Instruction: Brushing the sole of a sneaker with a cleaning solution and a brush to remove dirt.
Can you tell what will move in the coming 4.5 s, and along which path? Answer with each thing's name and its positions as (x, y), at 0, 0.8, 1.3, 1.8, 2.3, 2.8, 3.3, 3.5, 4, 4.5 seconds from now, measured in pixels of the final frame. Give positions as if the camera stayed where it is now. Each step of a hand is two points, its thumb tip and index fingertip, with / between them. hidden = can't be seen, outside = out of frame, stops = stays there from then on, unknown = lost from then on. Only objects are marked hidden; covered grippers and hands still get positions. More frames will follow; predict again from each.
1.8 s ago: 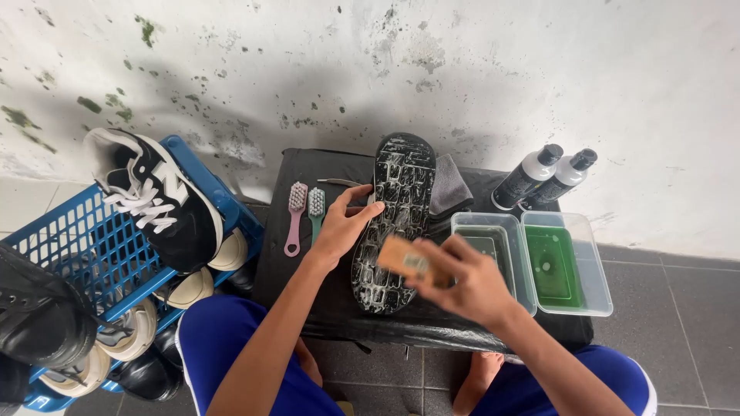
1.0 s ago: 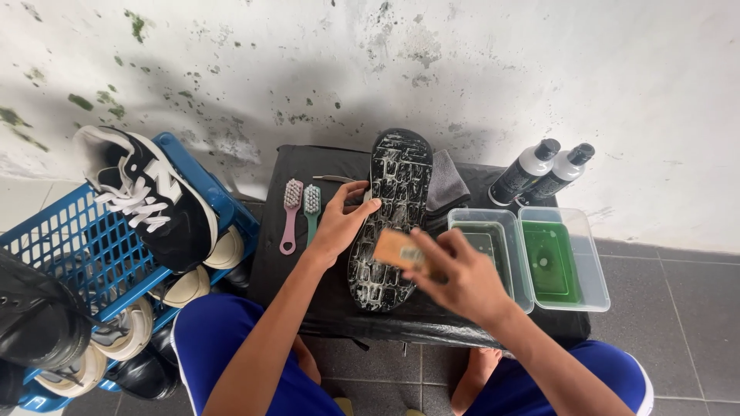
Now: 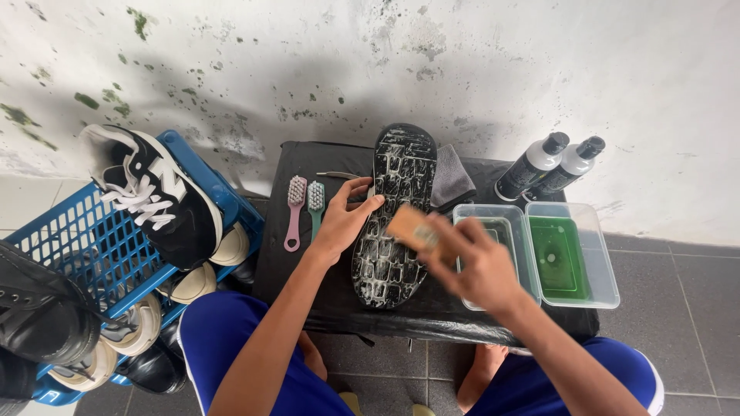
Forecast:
wooden scrub brush: (423, 233) (439, 221) (429, 232) (431, 230) (436, 224) (418, 249) (409, 262) (421, 242) (407, 263) (411, 247)
right hand: (424, 254)/(426, 221) (439, 246)/(446, 203) (432, 257)/(436, 217) (433, 251)/(437, 216) (437, 247)/(446, 210) (422, 271)/(420, 233) (416, 282)/(410, 246) (423, 265)/(426, 227) (417, 280)/(411, 244) (415, 267)/(416, 233)

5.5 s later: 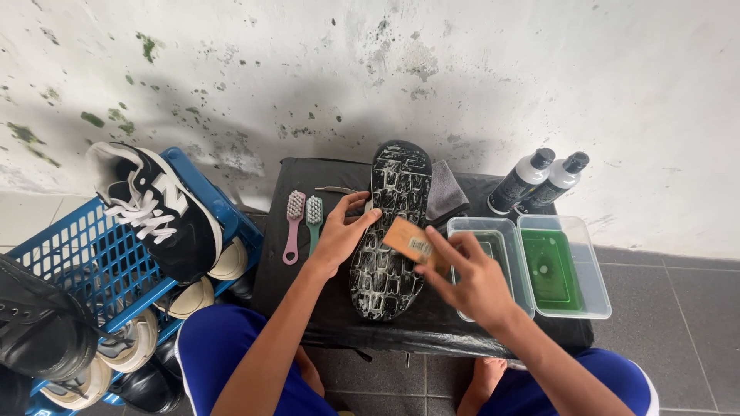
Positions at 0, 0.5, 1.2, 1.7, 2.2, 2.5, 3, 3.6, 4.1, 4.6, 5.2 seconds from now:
wooden scrub brush: (417, 246) (404, 263) (421, 243) (404, 268) (408, 265) (405, 272) (411, 257) (415, 250) (396, 280) (405, 265) (416, 250)
right hand: (419, 267)/(423, 231) (409, 284)/(407, 247) (423, 267)/(427, 229) (410, 288)/(405, 253) (413, 286)/(409, 248) (415, 291)/(407, 254) (417, 279)/(415, 244) (419, 272)/(421, 238) (408, 296)/(399, 262) (409, 285)/(407, 251) (419, 272)/(421, 236)

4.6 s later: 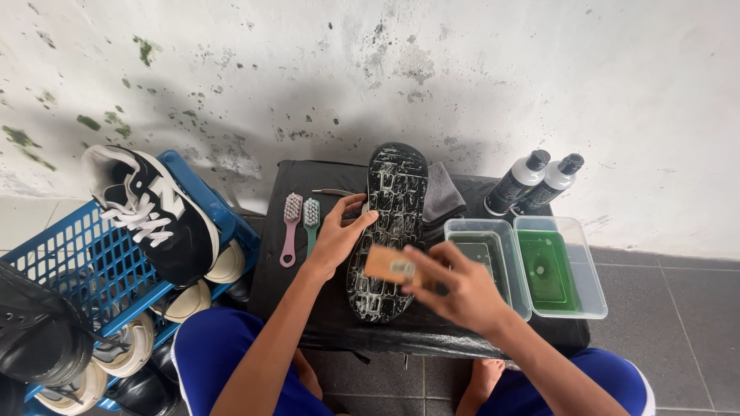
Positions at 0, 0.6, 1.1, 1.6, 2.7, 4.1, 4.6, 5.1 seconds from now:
wooden scrub brush: (401, 267) (412, 251) (397, 272) (397, 273) (409, 256) (402, 267) (419, 243) (419, 244)
right hand: (406, 286)/(403, 253) (416, 273)/(417, 238) (403, 292)/(398, 257) (407, 292)/(401, 256) (412, 278)/(412, 243) (409, 287)/(404, 255) (423, 265)/(428, 229) (422, 267)/(426, 232)

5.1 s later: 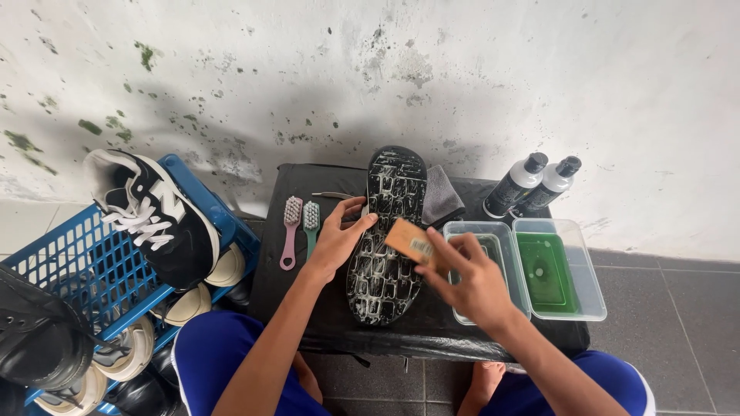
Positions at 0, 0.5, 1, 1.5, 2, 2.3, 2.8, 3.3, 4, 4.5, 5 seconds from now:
wooden scrub brush: (417, 246) (400, 267) (395, 275) (413, 252) (420, 243) (408, 259) (413, 250) (415, 247) (405, 260) (419, 240) (433, 232)
right hand: (421, 269)/(424, 234) (405, 289)/(402, 254) (405, 295)/(397, 258) (417, 274)/(419, 238) (424, 267)/(426, 230) (415, 281)/(414, 244) (418, 272)/(422, 236) (418, 271)/(422, 235) (410, 279)/(408, 243) (424, 262)/(429, 227) (431, 254)/(447, 220)

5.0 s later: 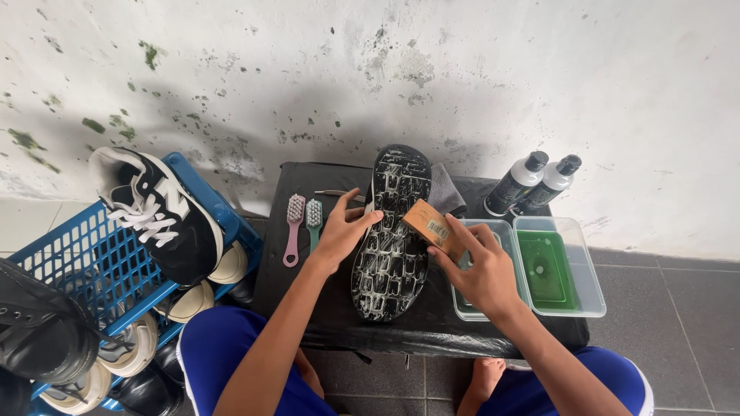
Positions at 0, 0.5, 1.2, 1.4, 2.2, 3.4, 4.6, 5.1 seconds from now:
black sneaker with soapy treaded sole: (392, 233) (387, 245) (382, 265) stops
wooden scrub brush: (435, 229) (427, 233) (434, 223) (411, 246) (422, 227) (412, 235) (422, 225) (424, 223)
left hand: (383, 211)/(357, 191) (379, 227)/(367, 191) (379, 244)/(373, 206) stops
right hand: (432, 250)/(449, 217) (429, 254)/(442, 220) (435, 246)/(450, 211) (415, 267)/(421, 231) (421, 247)/(431, 213) (418, 260)/(426, 225) (427, 249)/(434, 215) (425, 249)/(435, 216)

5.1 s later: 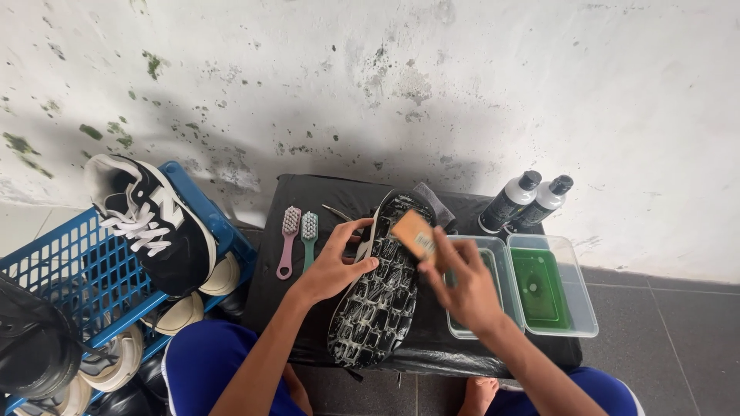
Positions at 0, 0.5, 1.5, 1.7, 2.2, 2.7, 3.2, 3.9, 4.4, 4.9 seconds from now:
wooden scrub brush: (420, 239) (412, 245) (409, 255) (429, 226) (407, 242) (420, 222) (425, 213) (430, 208) (408, 240) (451, 233)
right hand: (421, 265)/(431, 232) (416, 270)/(425, 235) (412, 280)/(419, 243) (432, 252)/(445, 219) (411, 267)/(419, 233) (416, 247)/(428, 216) (422, 237)/(436, 209) (428, 232)/(443, 205) (413, 264)/(422, 230) (449, 258)/(465, 234)

